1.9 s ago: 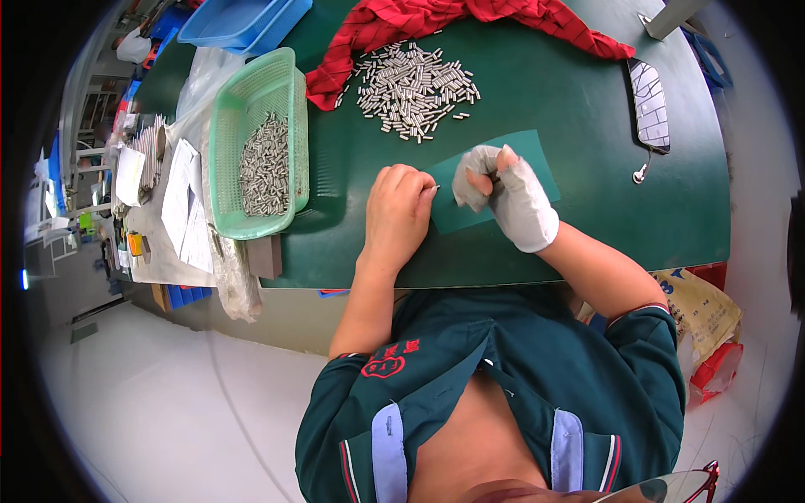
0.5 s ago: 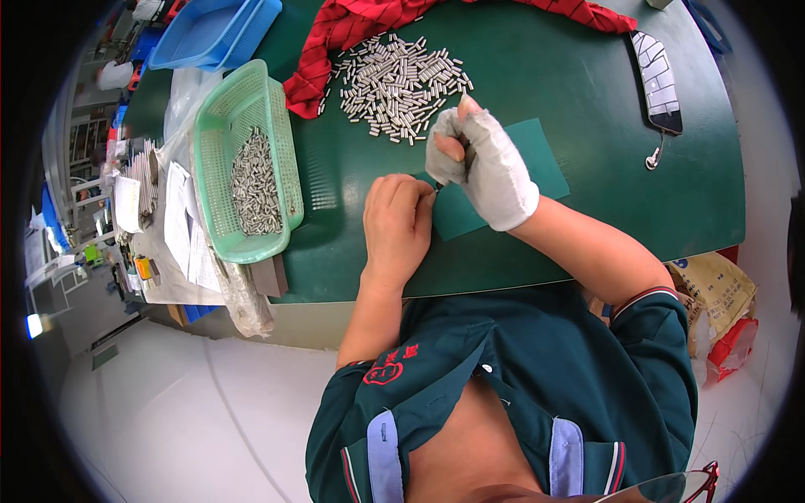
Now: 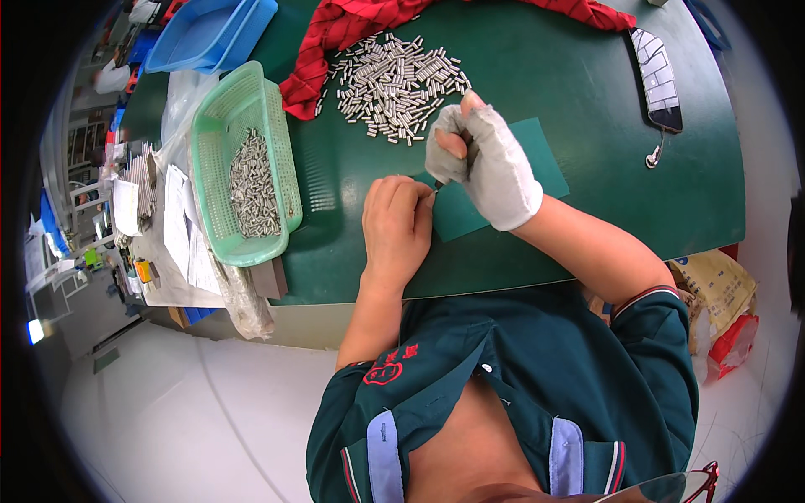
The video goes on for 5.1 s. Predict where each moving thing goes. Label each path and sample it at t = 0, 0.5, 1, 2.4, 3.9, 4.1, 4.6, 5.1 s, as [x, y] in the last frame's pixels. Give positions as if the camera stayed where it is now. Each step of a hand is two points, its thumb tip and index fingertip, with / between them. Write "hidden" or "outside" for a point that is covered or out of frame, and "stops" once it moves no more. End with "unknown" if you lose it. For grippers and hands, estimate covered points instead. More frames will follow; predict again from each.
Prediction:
thin dark metal hand tool: [440, 185] [440, 185] [441, 186] [455, 170] [493, 150] [479, 163] [451, 181] hidden
small silver metal pin: [435, 191] [434, 192] [434, 193] [397, 193] hidden hidden hidden hidden
left hand: [425, 196]/[423, 195] [424, 198]/[424, 197] [425, 200]/[424, 197] [387, 193]/[385, 193] [370, 142]/[366, 138] [366, 143]/[364, 137] [364, 147]/[360, 145] [355, 146]/[351, 145]
right hand: [457, 98]/[464, 143] [454, 100]/[461, 146] [454, 98]/[460, 153] [409, 184]/[407, 183] [443, 148]/[447, 167] [435, 162]/[432, 176] [417, 187]/[418, 190] [394, 193]/[399, 191]

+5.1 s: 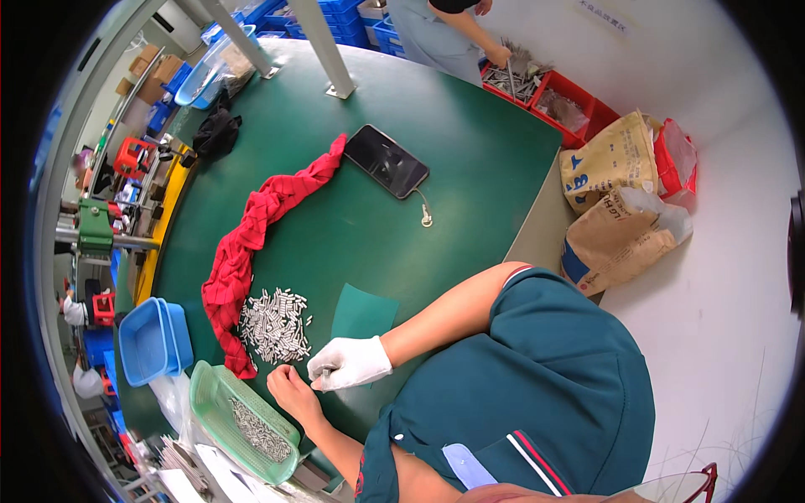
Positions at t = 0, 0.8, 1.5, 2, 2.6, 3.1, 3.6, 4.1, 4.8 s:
thin dark metal hand tool: hidden hidden hidden hidden [346, 350] [344, 339] [322, 372] stops
small silver metal pin: hidden hidden hidden hidden [299, 370] [319, 371] [346, 366] stops
left hand: [292, 371]/[289, 371] [287, 371]/[281, 373] [287, 373]/[282, 374] [290, 371]/[280, 371] [297, 374]/[296, 374] [318, 375]/[317, 375] [344, 372]/[341, 372] stops
right hand: [316, 389]/[322, 383] [310, 396]/[311, 389] [311, 397]/[311, 390] [314, 394]/[314, 386] [331, 376]/[336, 373] [327, 360]/[340, 361] [297, 318]/[322, 341] [304, 323]/[328, 343] [300, 324]/[329, 345]

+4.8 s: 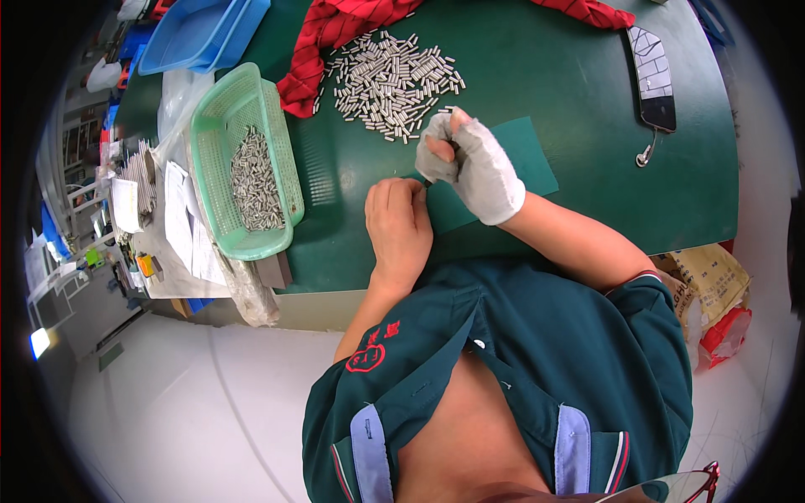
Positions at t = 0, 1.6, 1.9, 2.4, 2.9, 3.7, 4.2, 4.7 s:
small silver metal pin: [424, 187] hidden hidden hidden [419, 188] [396, 192] hidden hidden
right hand: [453, 108]/[453, 158] [449, 122]/[454, 159] [446, 120]/[453, 161] [447, 131]/[446, 175] [443, 138]/[443, 173] [398, 197]/[396, 195] [417, 166]/[420, 172] [434, 169]/[435, 178]

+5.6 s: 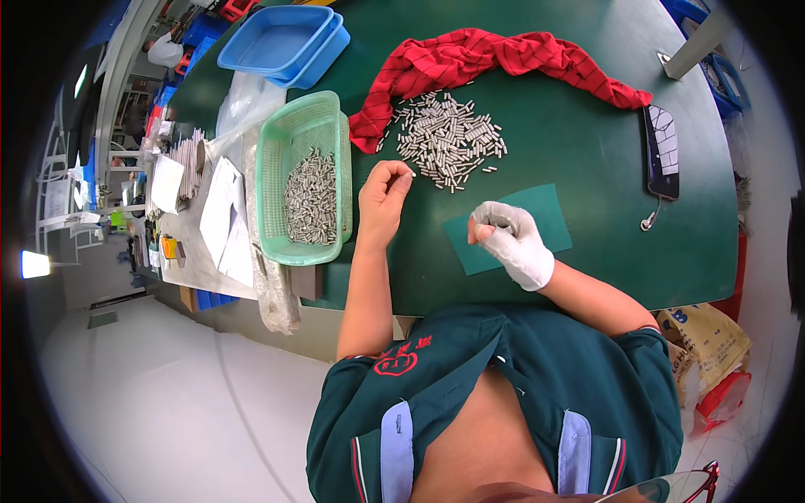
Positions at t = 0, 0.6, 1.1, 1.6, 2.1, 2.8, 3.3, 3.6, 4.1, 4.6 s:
thin dark metal hand tool: [509, 228] [488, 228] [470, 228] [467, 227] hidden hidden hidden [484, 217] [475, 224] [469, 226]
small silver metal pin: [413, 175] [433, 204] [458, 233] [459, 233] [458, 233] [449, 231] [442, 229] stops
left hand: [410, 176]/[408, 173] [428, 204]/[428, 202] [452, 235]/[451, 232] [451, 235]/[450, 233] [451, 236]/[450, 232] [451, 239]/[451, 235] [450, 235]/[451, 232] [432, 227]/[429, 226] stops
right hand: [472, 230]/[473, 237] [504, 223]/[475, 238] [504, 168]/[493, 211] [498, 166]/[488, 209] unknown

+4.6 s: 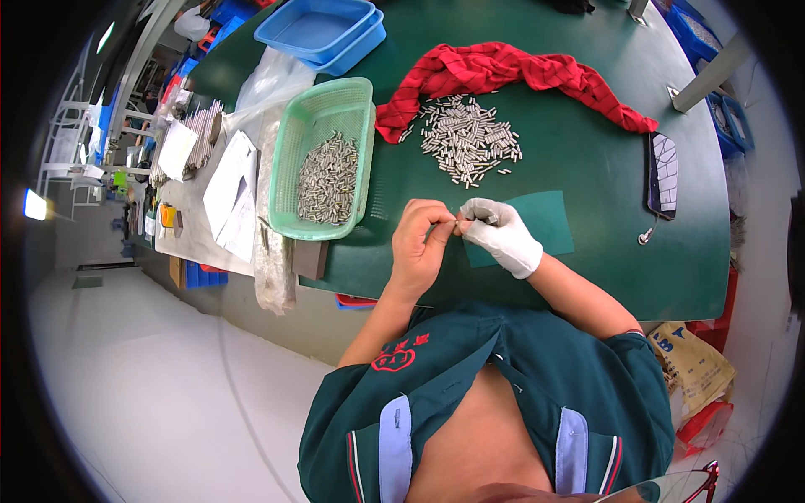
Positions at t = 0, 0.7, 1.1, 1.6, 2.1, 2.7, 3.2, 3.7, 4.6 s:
left hand: [452, 221]/[447, 218] [459, 226]/[456, 224] [459, 234]/[459, 230] [458, 234]/[457, 230] [459, 235]/[458, 231] [459, 234]/[458, 232] [441, 223]/[439, 220] [424, 180]/[422, 173] [456, 228]/[455, 224]
right hand: [459, 225]/[457, 226] [532, 167]/[498, 199] [515, 166]/[506, 201] [511, 167]/[504, 203] [509, 168]/[503, 201] [503, 176]/[498, 209] [508, 182]/[500, 214] [509, 180]/[502, 213] [523, 163]/[510, 201]

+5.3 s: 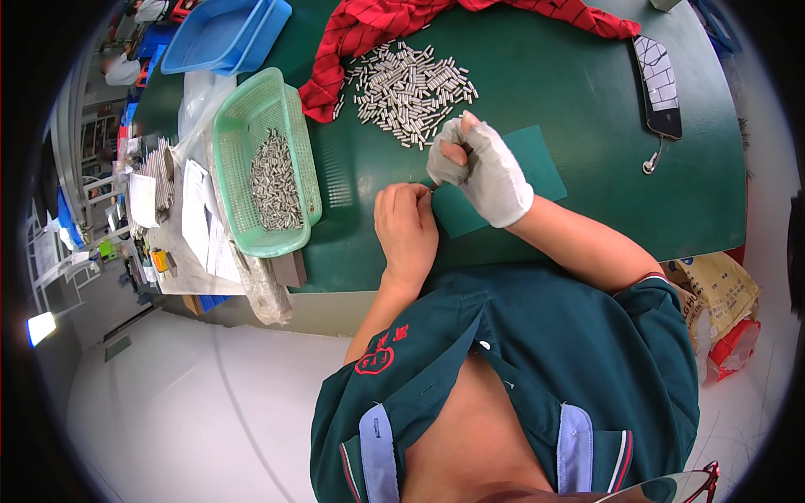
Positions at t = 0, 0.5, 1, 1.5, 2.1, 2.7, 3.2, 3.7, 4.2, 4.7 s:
thin dark metal hand tool: [434, 186] [434, 186] [437, 187] [445, 183] [455, 177] [451, 182] [470, 158] [435, 190] stops
small silver metal pin: [430, 191] hidden hidden hidden [401, 201] [407, 199] [407, 198] [432, 193] stops
right hand: [463, 112]/[464, 158] [460, 114]/[464, 157] [453, 122]/[459, 163] [446, 150]/[453, 186] [414, 196]/[414, 192] [412, 200]/[410, 197] [434, 164]/[433, 176] [461, 112]/[461, 158] [457, 116]/[459, 159] [452, 119]/[457, 160]

